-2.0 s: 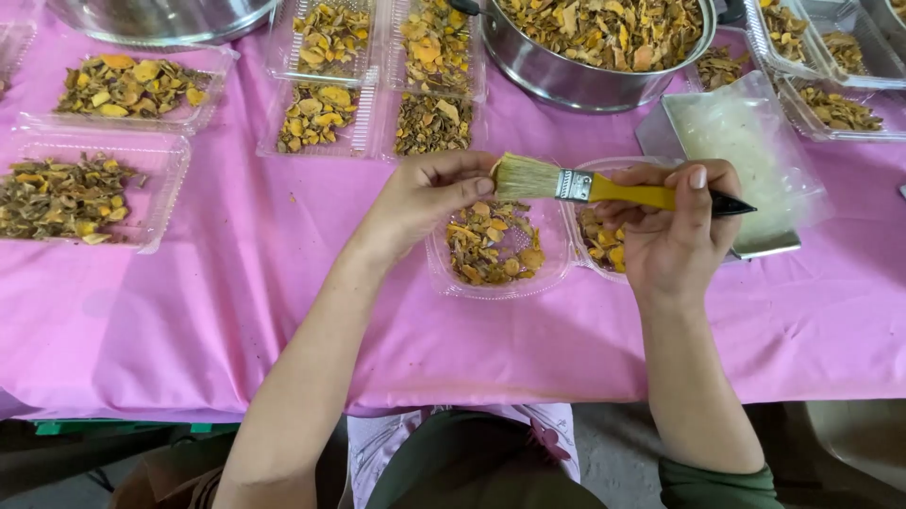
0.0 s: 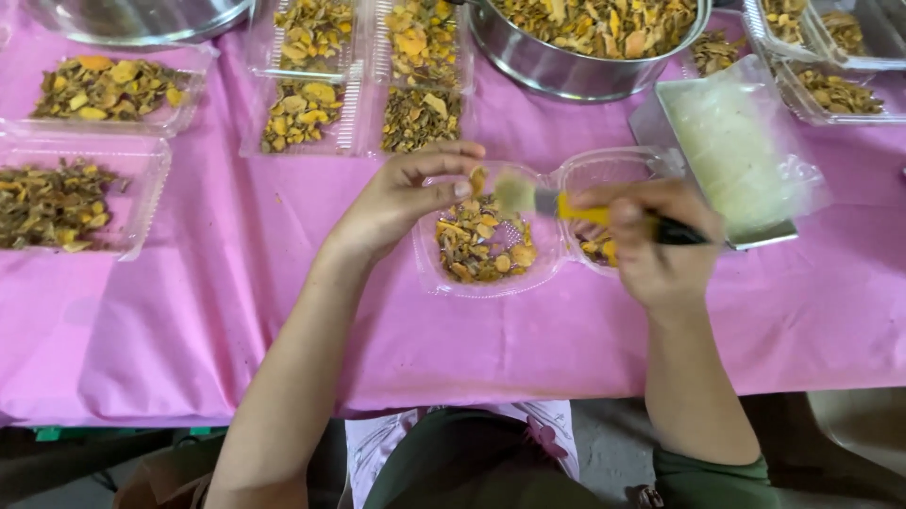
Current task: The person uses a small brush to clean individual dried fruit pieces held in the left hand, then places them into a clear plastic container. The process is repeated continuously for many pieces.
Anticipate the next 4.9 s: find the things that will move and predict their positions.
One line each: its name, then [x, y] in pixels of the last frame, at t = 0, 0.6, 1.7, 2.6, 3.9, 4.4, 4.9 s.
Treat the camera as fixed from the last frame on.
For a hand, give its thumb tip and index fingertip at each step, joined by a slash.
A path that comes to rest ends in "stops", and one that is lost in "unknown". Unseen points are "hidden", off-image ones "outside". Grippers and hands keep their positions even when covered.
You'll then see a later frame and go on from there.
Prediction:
yellow-handled paintbrush: [580, 209] [715, 151] [673, 165] [604, 197] [600, 178] [559, 220] [605, 176]
left hand: [470, 191]/[484, 179] [612, 214]/[614, 197] [490, 230]/[491, 241] [480, 184]/[482, 195] [475, 181]/[487, 167] stops
right hand: [628, 213]/[609, 205] [778, 156]/[779, 159] [722, 169]/[718, 162] [677, 197]/[667, 194] [659, 180]/[647, 179] [598, 201]/[588, 202] [670, 191]/[644, 184]

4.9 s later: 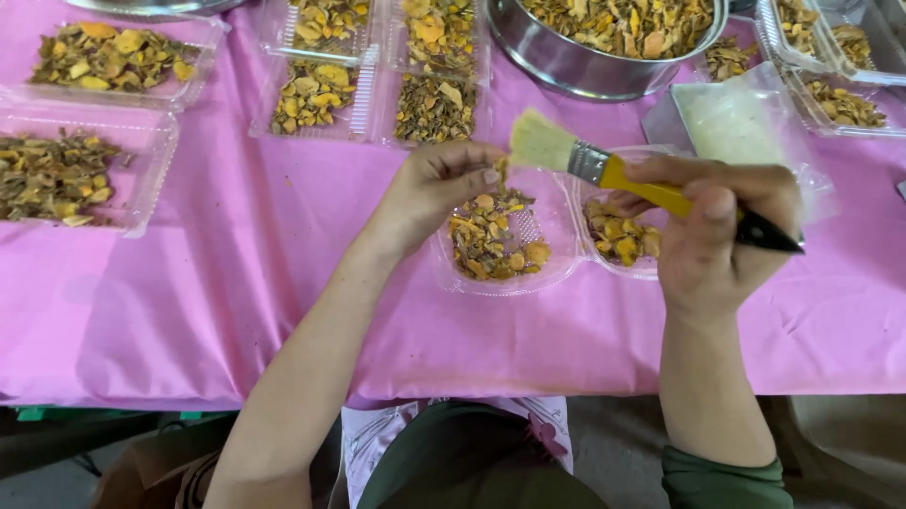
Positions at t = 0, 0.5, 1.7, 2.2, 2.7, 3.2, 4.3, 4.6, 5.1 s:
yellow-handled paintbrush: [633, 177] [579, 228] [597, 210] [585, 220] [617, 192] [615, 219] [691, 182] [664, 184] [624, 193]
left hand: [497, 180]/[510, 168] [494, 174]/[505, 165] [498, 165]/[499, 157] [493, 161]/[496, 155] [486, 171]/[499, 166] [492, 183]/[506, 176] [508, 210]/[494, 214] [498, 191]/[482, 212] [499, 180]/[504, 186]
right hand: [700, 195]/[672, 186] [622, 227]/[618, 220] [646, 220]/[624, 220] [600, 224]/[590, 221] [662, 216]/[636, 201] [664, 204]/[653, 201] [762, 167]/[747, 163] [711, 168]/[701, 170] [697, 182]/[682, 184]

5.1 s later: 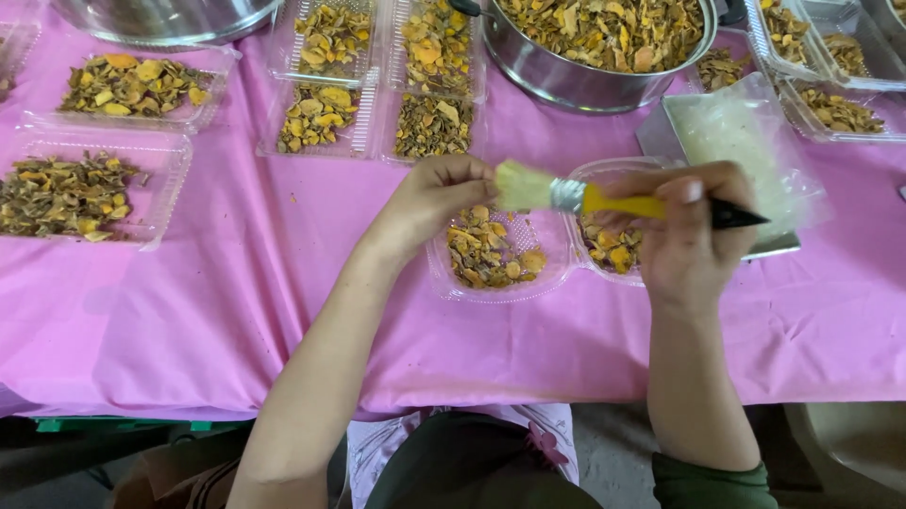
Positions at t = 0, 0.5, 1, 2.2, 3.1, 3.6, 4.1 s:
yellow-handled paintbrush: [612, 199] [566, 237] [583, 223] [549, 234] [564, 225] [609, 194] [696, 171]
left hand: [495, 190]/[500, 196] [489, 178]/[495, 175] [485, 178]/[481, 176] [485, 169]/[487, 159] [488, 188]/[494, 175] [501, 185]/[504, 176] [541, 183]/[572, 177]
right hand: [679, 187]/[667, 189] [594, 211]/[590, 227] [623, 202]/[594, 211] [560, 228]/[554, 226] [590, 219]/[582, 225] [628, 197]/[631, 202] [752, 164]/[746, 173]

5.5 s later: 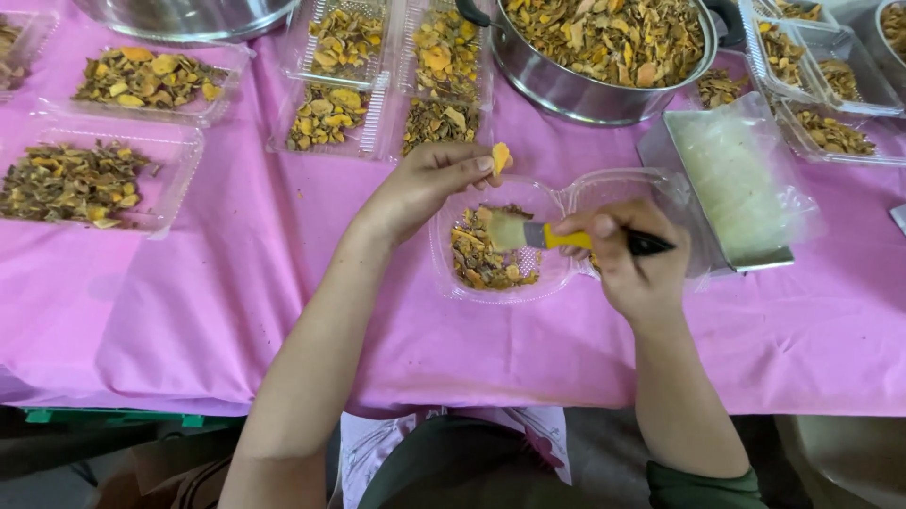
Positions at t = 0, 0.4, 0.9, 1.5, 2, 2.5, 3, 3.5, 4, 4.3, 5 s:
yellow-handled paintbrush: [566, 236] [599, 223] [607, 218] [592, 213] [558, 221] [600, 195] [598, 206] [645, 193] [711, 169] [729, 170] [687, 174]
round orange dried fruit slice: [500, 158] [496, 164] [508, 196] [504, 186] [494, 187] [497, 181] [506, 181] [515, 183] [526, 208] hidden hidden
left hand: [490, 162]/[505, 159] [488, 169]/[503, 167] [505, 203]/[510, 199] [491, 194]/[493, 194] [485, 188]/[492, 184] [485, 182]/[481, 187] [498, 181]/[505, 188] [502, 181]/[517, 184] [515, 203]/[512, 213] [591, 191]/[611, 201] [479, 237]/[479, 243]
right hand: [609, 214]/[588, 227] [660, 214]/[633, 221] [662, 207]/[647, 210] [630, 228]/[609, 224] [573, 220]/[566, 222] [622, 202]/[600, 197] [639, 200]/[630, 199] [738, 187]/[702, 196] [819, 184]/[777, 188] [843, 182]/[802, 191] [778, 175]/[752, 176]

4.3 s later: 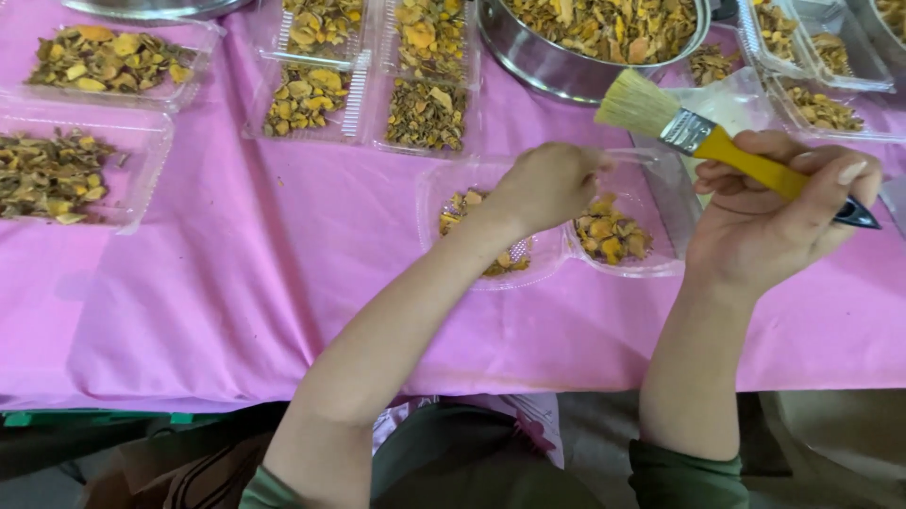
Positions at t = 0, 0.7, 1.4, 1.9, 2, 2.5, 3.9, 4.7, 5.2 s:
yellow-handled paintbrush: [732, 151] [689, 155] [627, 172] [553, 213] [558, 220] [582, 202] [564, 229] [594, 225] [592, 199]
small orange dried fruit slice: hidden hidden [497, 187] [479, 159] [484, 161] [487, 169] [494, 156] [490, 162] [487, 161]
left hand: [587, 175]/[608, 184] [473, 223]/[472, 230] [483, 190]/[478, 193] [476, 167]/[479, 160] [475, 166]/[479, 159] [490, 173]/[493, 163] [490, 182]/[496, 152] [482, 184]/[495, 163] [487, 201]/[500, 174]
right hand: [852, 162]/[806, 172] [785, 155]/[755, 157] [705, 175]/[683, 172] [589, 206]/[570, 212] [592, 207]/[572, 216] [646, 203]/[618, 206] [612, 197]/[592, 223] [654, 200]/[633, 216] [670, 186]/[636, 201]

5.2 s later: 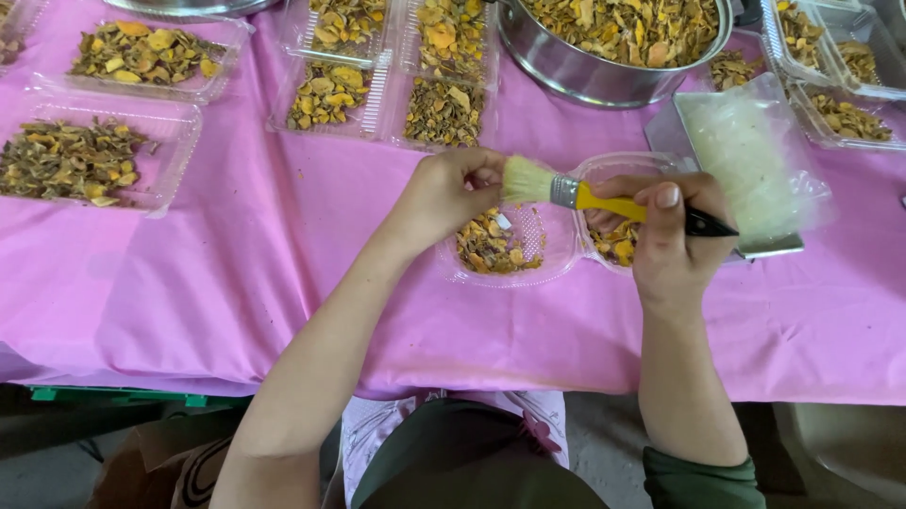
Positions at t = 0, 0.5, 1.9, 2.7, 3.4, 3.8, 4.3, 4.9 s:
yellow-handled paintbrush: [604, 199] [617, 187] [757, 153] [738, 163] [730, 169] [703, 178] [683, 187] [618, 200]
left hand: [501, 199]/[515, 173] [499, 174]/[501, 162] [574, 373]/[581, 339] [394, 257]/[405, 250] [454, 390]/[482, 385] [458, 222]/[463, 219] [459, 230]/[462, 233] [494, 193]/[501, 186]
right hand: [683, 187]/[648, 202] [687, 202]/[648, 207] [851, 148]/[820, 162] [819, 152]/[791, 166] [805, 158]/[782, 170] [765, 162]/[749, 181] [730, 176]/[717, 189] [669, 202]/[632, 202]

